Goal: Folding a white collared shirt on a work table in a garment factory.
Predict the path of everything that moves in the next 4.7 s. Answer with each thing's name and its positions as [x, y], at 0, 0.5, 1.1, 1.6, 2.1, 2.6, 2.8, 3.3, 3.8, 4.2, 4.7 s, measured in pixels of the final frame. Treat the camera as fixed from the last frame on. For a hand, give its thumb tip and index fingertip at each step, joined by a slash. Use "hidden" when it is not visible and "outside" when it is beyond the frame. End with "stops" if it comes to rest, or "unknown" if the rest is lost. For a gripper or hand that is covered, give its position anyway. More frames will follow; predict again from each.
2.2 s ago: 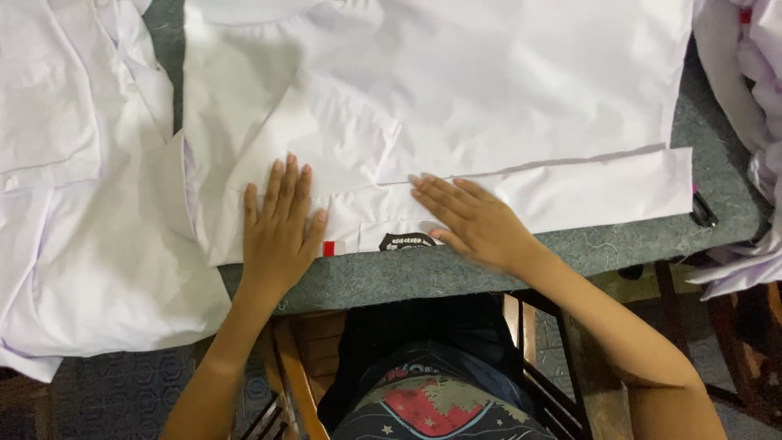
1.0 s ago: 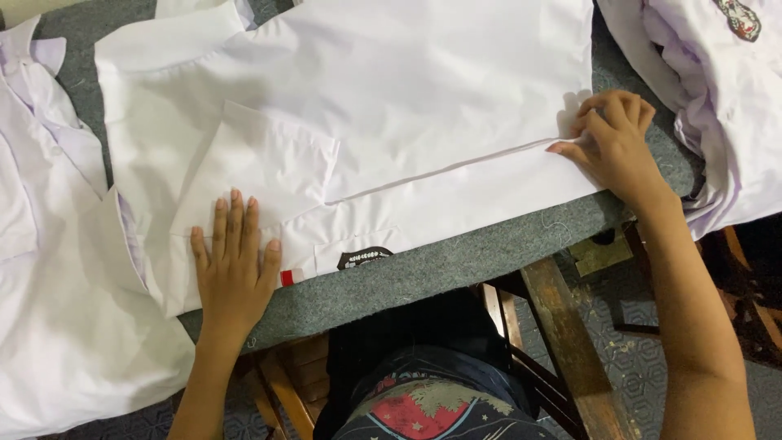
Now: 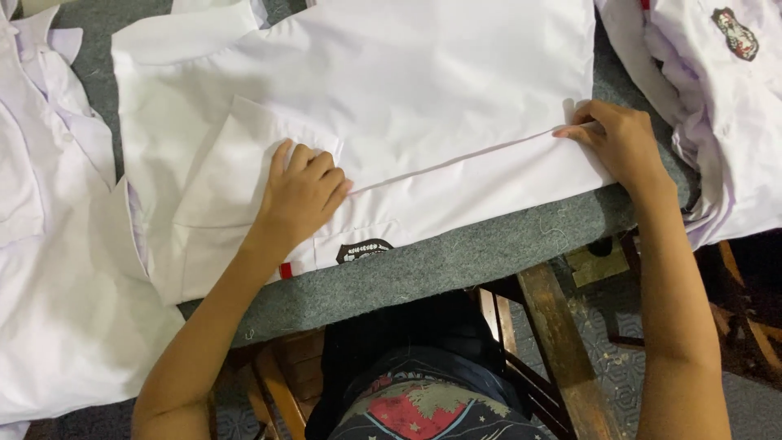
white collared shirt: [373, 122] [370, 124] [372, 125] [368, 125] [368, 126] [359, 130] [360, 127] [374, 124] [382, 124] [361, 121] [356, 121]
left hand: [347, 181]/[333, 180] [355, 189]/[334, 182] [430, 258]/[433, 212] [428, 255]/[432, 208] [310, 262]/[306, 218] [221, 281]/[215, 237] [216, 260]/[216, 223] [275, 190]/[276, 152] [245, 134]/[228, 111] [187, 201]/[193, 186] [201, 259]/[216, 255]
right hand: [558, 139]/[576, 125] [560, 136]/[579, 124] [438, 267]/[429, 224] [528, 188]/[519, 150] [548, 178]/[540, 140] [547, 177]/[538, 141] [534, 163]/[521, 138] [300, 188]/[284, 167] [323, 173]/[330, 126] [321, 184]/[320, 172] [323, 226]/[313, 229]

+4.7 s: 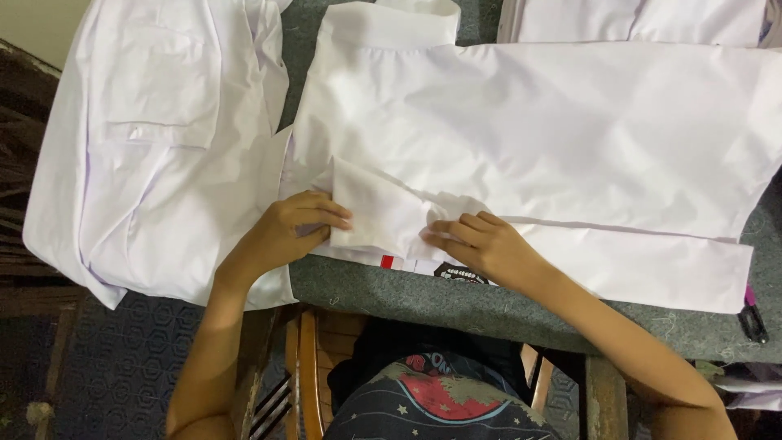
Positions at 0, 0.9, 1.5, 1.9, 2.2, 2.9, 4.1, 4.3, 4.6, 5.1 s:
white collared shirt: [519, 165] [522, 164] [522, 163] [522, 162] [522, 165] [522, 165] [507, 160] [513, 164] [510, 162] [504, 167]
left hand: [333, 228]/[348, 231] [343, 190]/[337, 177] [326, 155]/[315, 142] [352, 164]/[324, 156] [341, 172]/[339, 152] [379, 207]/[389, 178] [385, 228]/[385, 185] [383, 230]/[384, 185] [372, 254]/[387, 215] [321, 261]/[342, 230]
right hand: [445, 243]/[432, 240] [412, 283]/[399, 242] [411, 282]/[397, 242] [410, 282]/[396, 242] [433, 201]/[428, 191] [402, 223]/[400, 192] [602, 278]/[595, 238] [649, 272]/[648, 226] [689, 286]/[681, 235] [708, 324]/[692, 279]

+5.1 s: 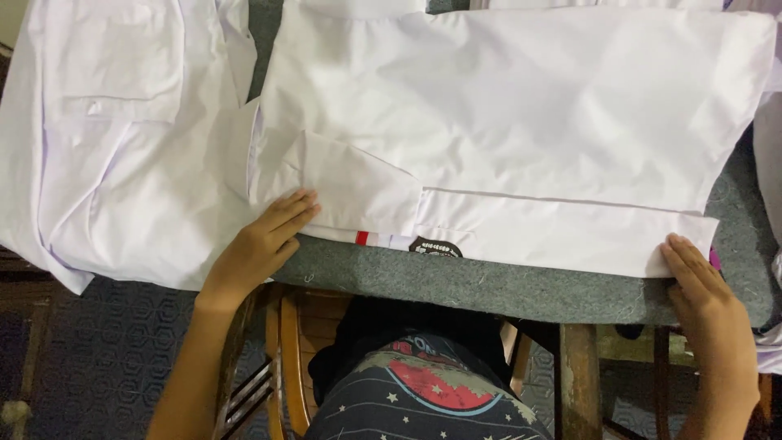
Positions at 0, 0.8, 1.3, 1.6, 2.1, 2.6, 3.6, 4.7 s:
white collared shirt: [483, 141] [493, 167] [484, 180] [488, 180] [485, 185] [481, 193] [480, 209] [475, 209]
left hand: [299, 238]/[318, 205] [270, 242]/[308, 233] [279, 255]/[309, 241] [287, 90]/[296, 72] [303, 20]/[294, 51] [275, 66]/[266, 81] [309, 110]/[314, 69] [448, 132]/[445, 105]
right hand: [680, 290]/[665, 247] [699, 294]/[682, 274] [709, 325]/[681, 280] [729, 135]/[742, 119] [756, 60]/[762, 86] [759, 121]/[767, 124] [731, 170]/[739, 165] [717, 139]/[728, 130]

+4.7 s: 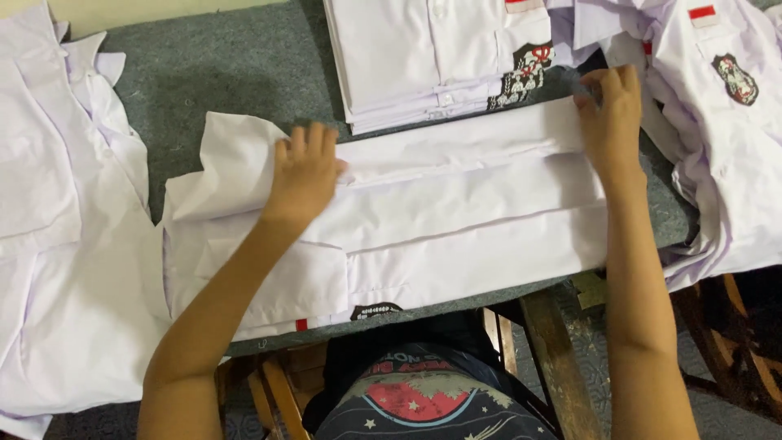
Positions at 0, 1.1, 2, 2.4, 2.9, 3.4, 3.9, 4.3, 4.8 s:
left hand: [346, 163]/[332, 140] [390, 189]/[402, 159] [218, 246]/[202, 229] [174, 266]/[190, 232] [241, 279]/[260, 253] [249, 297]/[282, 260] [266, 308]/[286, 273] [329, 256]/[329, 226] [345, 303]/[354, 258]
right hand: [574, 95]/[578, 86] [532, 142]/[544, 112] [312, 209]/[309, 127] [333, 247]/[303, 222] [342, 256]/[331, 258] [350, 264]/[347, 261] [343, 209]/[324, 185] stops

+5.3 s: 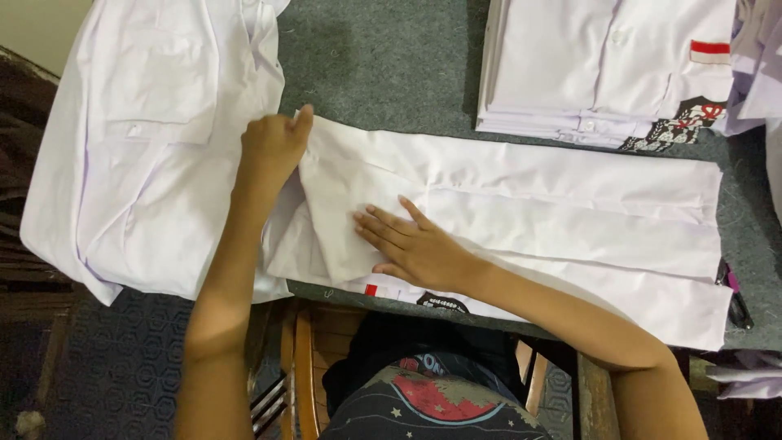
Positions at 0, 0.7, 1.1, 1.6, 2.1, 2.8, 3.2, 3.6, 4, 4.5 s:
left hand: [309, 110]/[296, 146] [344, 108]/[332, 113] [350, 130]/[325, 133] [346, 131]/[318, 132] [292, 102]/[306, 91] [379, 180]/[379, 141] [427, 226]/[433, 187] [320, 203]/[344, 183] [315, 232]/[351, 203] [339, 185]/[328, 193]
right hand: [373, 268]/[359, 228] [459, 172]/[456, 161] [491, 185]/[492, 148] [616, 192]/[624, 162] [661, 196]/[674, 165] [676, 207]/[680, 176] [556, 267]/[547, 238] [432, 226]/[412, 216] [439, 217]/[401, 206] [428, 170]/[437, 186]

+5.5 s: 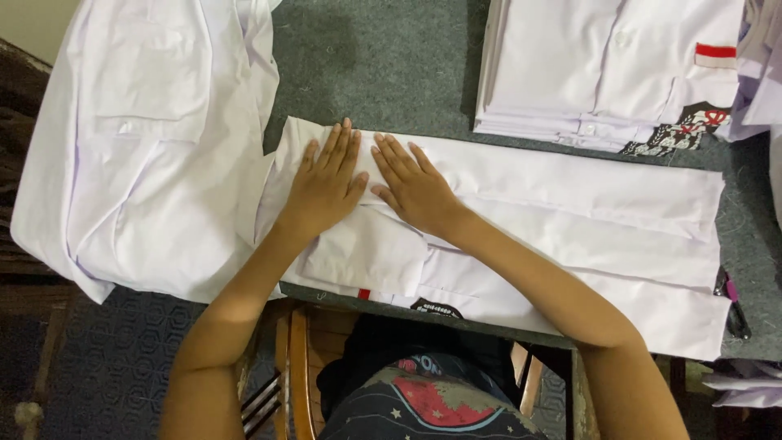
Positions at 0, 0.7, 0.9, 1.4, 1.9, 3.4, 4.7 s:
white collared shirt: [489, 232] [488, 233] [488, 234] [486, 237] [476, 240] [472, 241] [484, 233]
left hand: [363, 174]/[357, 136] [317, 237]/[299, 190] [316, 250]/[302, 238] [316, 241]/[310, 234] [314, 248]/[305, 238] [326, 249]/[322, 230] [397, 212]/[403, 172]
right hand: [375, 186]/[370, 148] [381, 189]/[375, 153] [381, 191]/[375, 155] [339, 228]/[319, 218] [354, 213]/[331, 189] [337, 233]/[315, 203] [522, 256]/[519, 216]

